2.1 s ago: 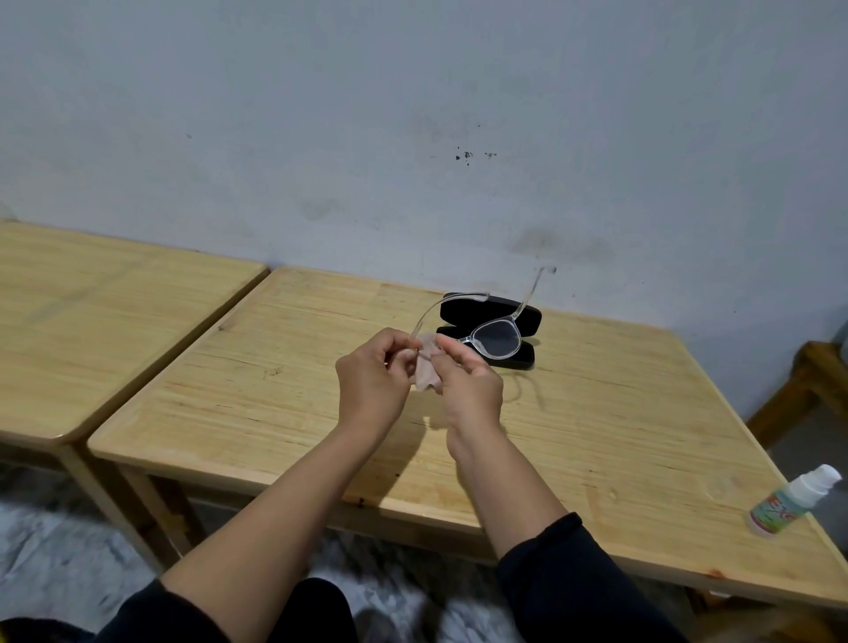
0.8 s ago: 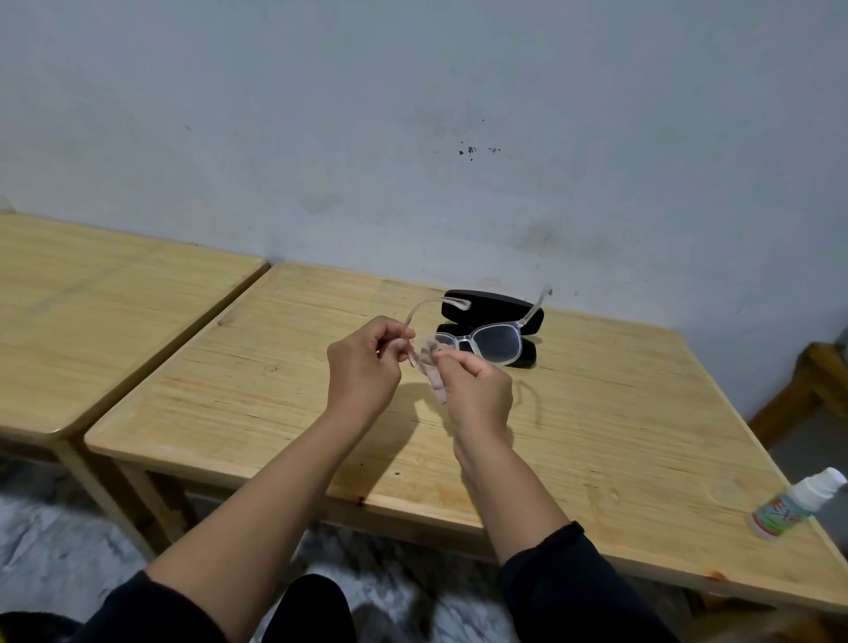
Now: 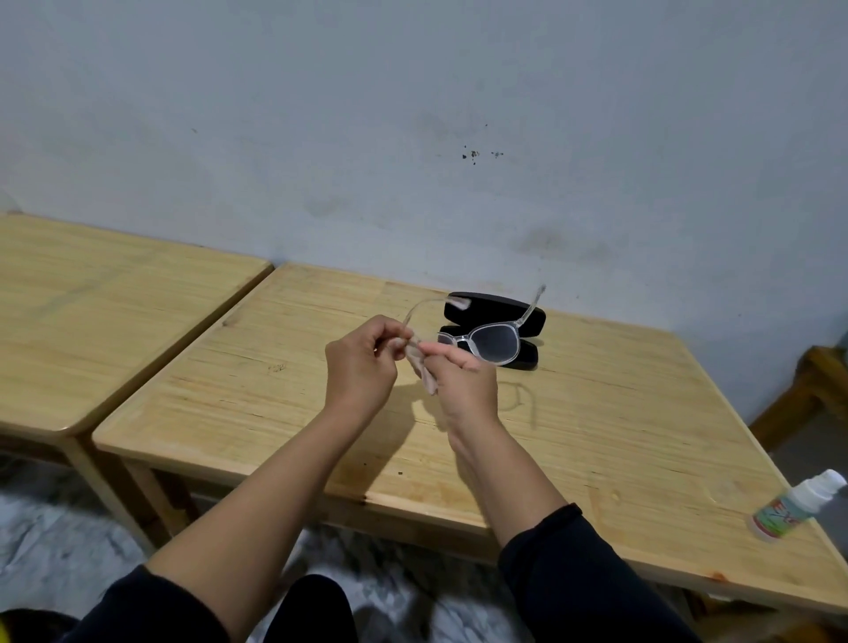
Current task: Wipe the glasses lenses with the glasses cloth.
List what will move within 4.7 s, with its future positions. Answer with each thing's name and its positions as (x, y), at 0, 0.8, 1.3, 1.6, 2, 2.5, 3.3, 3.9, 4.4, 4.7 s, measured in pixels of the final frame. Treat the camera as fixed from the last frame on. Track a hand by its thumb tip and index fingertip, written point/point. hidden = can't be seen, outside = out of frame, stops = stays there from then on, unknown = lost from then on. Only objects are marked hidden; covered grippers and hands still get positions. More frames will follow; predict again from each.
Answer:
clear-framed glasses: (464, 339) (454, 320) (473, 327) (462, 333) (468, 334) (455, 333) (386, 340) (263, 356) (263, 364) (269, 360)
beige glasses cloth: (423, 366) (417, 338) (447, 339) (431, 347) (444, 338) (413, 350) (410, 360) (400, 384) (398, 388) (406, 384)
left hand: (392, 340)/(410, 334) (395, 347)/(409, 342) (398, 349)/(415, 342) (389, 341)/(407, 336) (403, 344)/(421, 340) (385, 337)/(402, 331) (312, 337)/(329, 323) (184, 367)/(197, 347) (208, 386)/(211, 358) (203, 379)/(206, 344)
right hand: (419, 354)/(414, 340) (424, 346)/(421, 323) (456, 341)/(460, 324) (441, 345)/(429, 331) (456, 352)/(450, 326) (411, 348)/(403, 335) (427, 370)/(424, 353) (417, 390)/(416, 375) (416, 393)/(412, 378) (424, 387)/(420, 373)

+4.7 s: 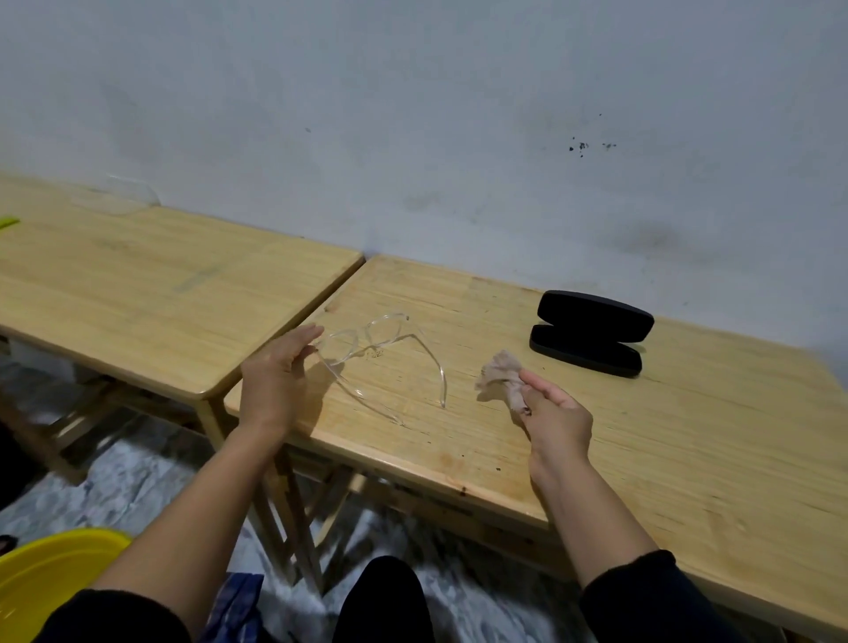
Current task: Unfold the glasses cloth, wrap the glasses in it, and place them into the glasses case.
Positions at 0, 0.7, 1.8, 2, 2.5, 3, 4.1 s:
beige glasses cloth: (504, 381) (594, 382) (609, 344) (613, 345) (608, 357) (633, 324) (587, 448)
left hand: (316, 359)/(320, 327) (577, 364)/(578, 360) (582, 303)/(588, 292) (580, 290)/(585, 282) (571, 287)/(574, 289) (584, 279)/(584, 281) (553, 374)/(549, 375)
right hand: (522, 385)/(521, 370) (608, 395)/(627, 360) (660, 333)/(667, 338) (675, 323)/(692, 329) (683, 354)/(681, 353) (715, 318)/(709, 321) (626, 388)/(618, 394)

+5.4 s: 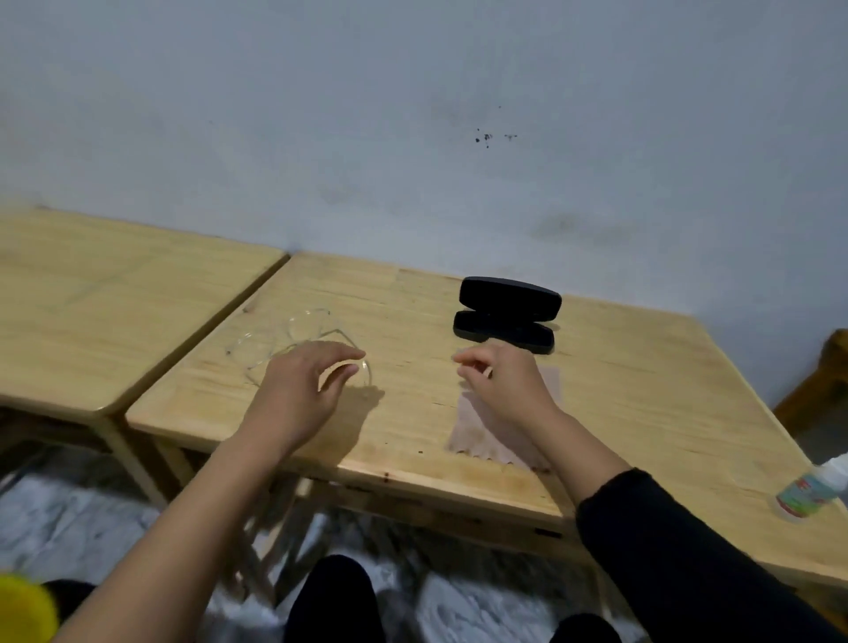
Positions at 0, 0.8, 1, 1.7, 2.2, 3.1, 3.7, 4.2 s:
clear-framed glasses: (285, 339) (299, 339) (331, 346) (512, 389) (514, 398) (511, 389) stops
beige glasses cloth: (488, 427) (488, 427) (488, 427) (488, 427) (488, 427) (532, 419) (528, 411) (523, 388)
left hand: (354, 368)/(363, 351) (249, 365)/(256, 346) (270, 334)/(275, 314) (472, 344)/(478, 339) (471, 358)/(481, 354) (457, 434)/(461, 412) (467, 417)/(469, 416) (466, 367)/(465, 371)
right hand: (463, 363)/(453, 352) (363, 331)/(350, 325) (385, 306)/(376, 304) (596, 359)/(588, 347) (597, 368)/(588, 357) (581, 468)/(574, 440) (560, 443)/(556, 441) (583, 395)/(579, 393)

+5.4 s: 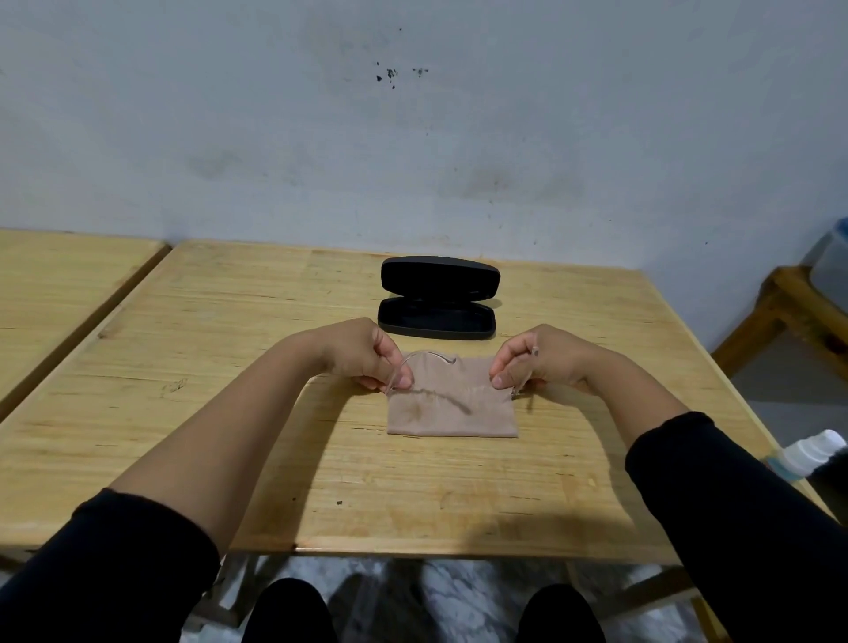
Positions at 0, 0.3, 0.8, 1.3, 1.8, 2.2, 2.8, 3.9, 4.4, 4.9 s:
beige glasses cloth: (452, 396) (452, 392) (451, 391) (452, 402) (455, 403) (452, 401) (456, 402) (455, 416) stops
left hand: (409, 387)/(411, 383) (405, 373)/(410, 371) (408, 357)/(408, 355) (373, 352)/(398, 363) (410, 403)/(412, 395) (412, 392)/(413, 388) (409, 384)/(411, 383) (389, 379)/(388, 356) (391, 373)/(402, 363) (408, 382)/(413, 372)
right hand: (498, 390)/(494, 380) (504, 378)/(498, 366) (497, 367)/(496, 365) (524, 362)/(507, 364) (515, 412)/(509, 406) (497, 395)/(492, 384) (507, 394)/(497, 396) (532, 394)/(530, 373) (503, 397)/(495, 389) (496, 396)/(495, 385)

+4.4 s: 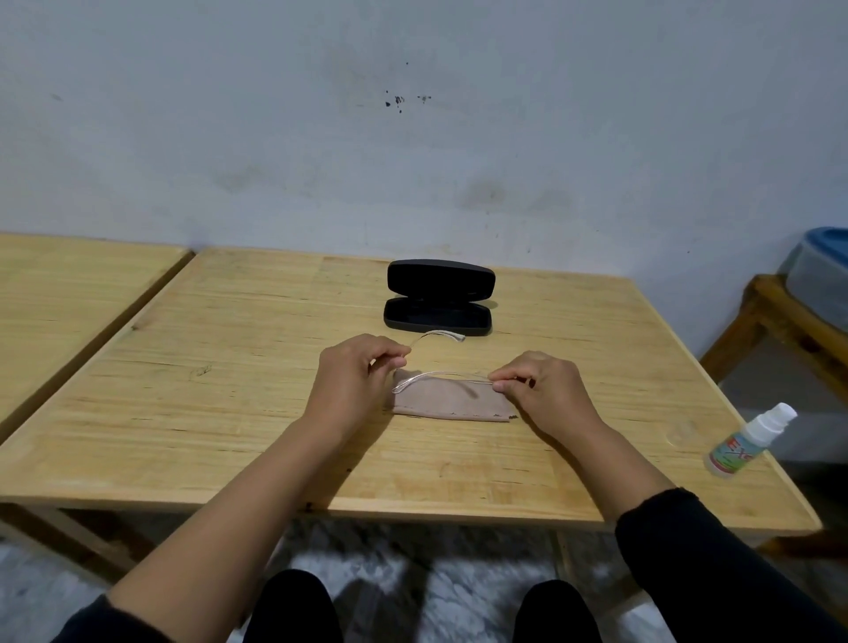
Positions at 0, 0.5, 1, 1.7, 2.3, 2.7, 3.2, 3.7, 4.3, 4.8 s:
clear-framed glasses: (452, 381) (452, 384) (450, 380) (446, 302) (437, 300) (434, 299) (436, 299) (436, 299) (436, 299) hidden
beige glasses cloth: (453, 399) (453, 403) (450, 403) (447, 321) (436, 313) (434, 313) (436, 312) (436, 312) (436, 312) hidden
left hand: (396, 358)/(406, 349) (411, 367)/(415, 358) (413, 374)/(418, 369) (405, 295)/(412, 297) (403, 288)/(406, 292) (400, 288)/(404, 284) (386, 260)/(388, 259) (386, 277)/(394, 273) (385, 281)/(394, 277) (385, 292)/(396, 294)
right hand: (497, 383)/(490, 376) (491, 380)/(489, 371) (483, 385)/(482, 370) (479, 300)/(477, 297) (465, 297)/(463, 294) (466, 298)/(469, 292) (487, 264)/(488, 259) (487, 277)/(484, 271) (488, 285)/(486, 278) (489, 299)/(488, 289)

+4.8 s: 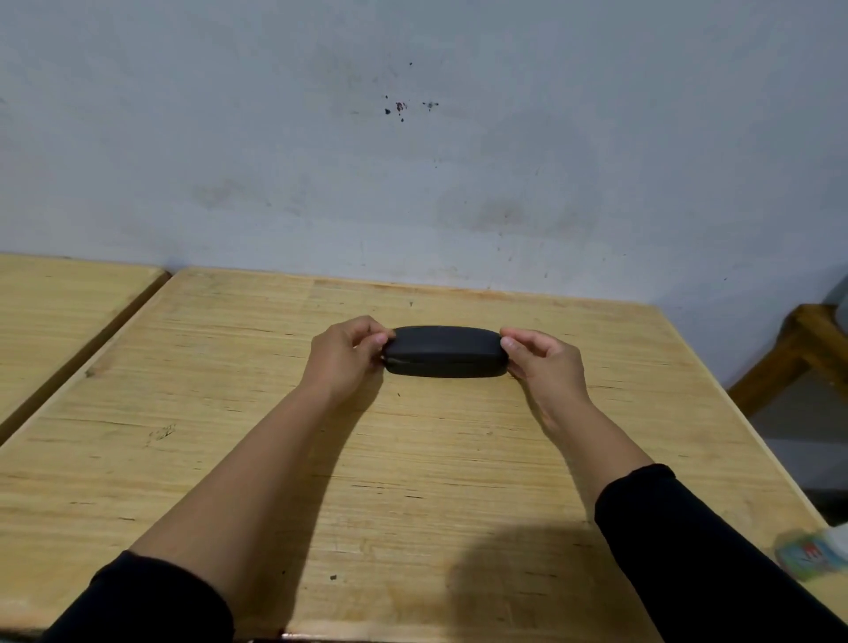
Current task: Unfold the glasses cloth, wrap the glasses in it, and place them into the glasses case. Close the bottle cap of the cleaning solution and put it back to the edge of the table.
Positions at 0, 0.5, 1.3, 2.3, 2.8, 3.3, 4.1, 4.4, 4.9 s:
black glasses case: (445, 350) (444, 352) (434, 286) stops
small spray bottle: (814, 552) (814, 552) (814, 552) (814, 552) (814, 552) (814, 552) (830, 544) (834, 545) outside
clear bottle cap: (737, 521) (737, 521) (737, 521) (737, 521) (737, 521) (737, 521) (739, 519) (798, 444) outside
left hand: (382, 332)/(395, 336) (401, 360)/(392, 325) (397, 290)/(389, 267) (420, 273)/(401, 256) (576, 299)/(541, 256) (736, 538)/(709, 472) (763, 533)/(760, 497) (829, 465)/(832, 429) outside
right hand: (504, 342)/(502, 329) (487, 364)/(504, 339) (466, 296)/(485, 279) (493, 295)/(509, 258) (697, 323)/(725, 269) outside (811, 558)/outside (817, 555)/outside (824, 542)/outside

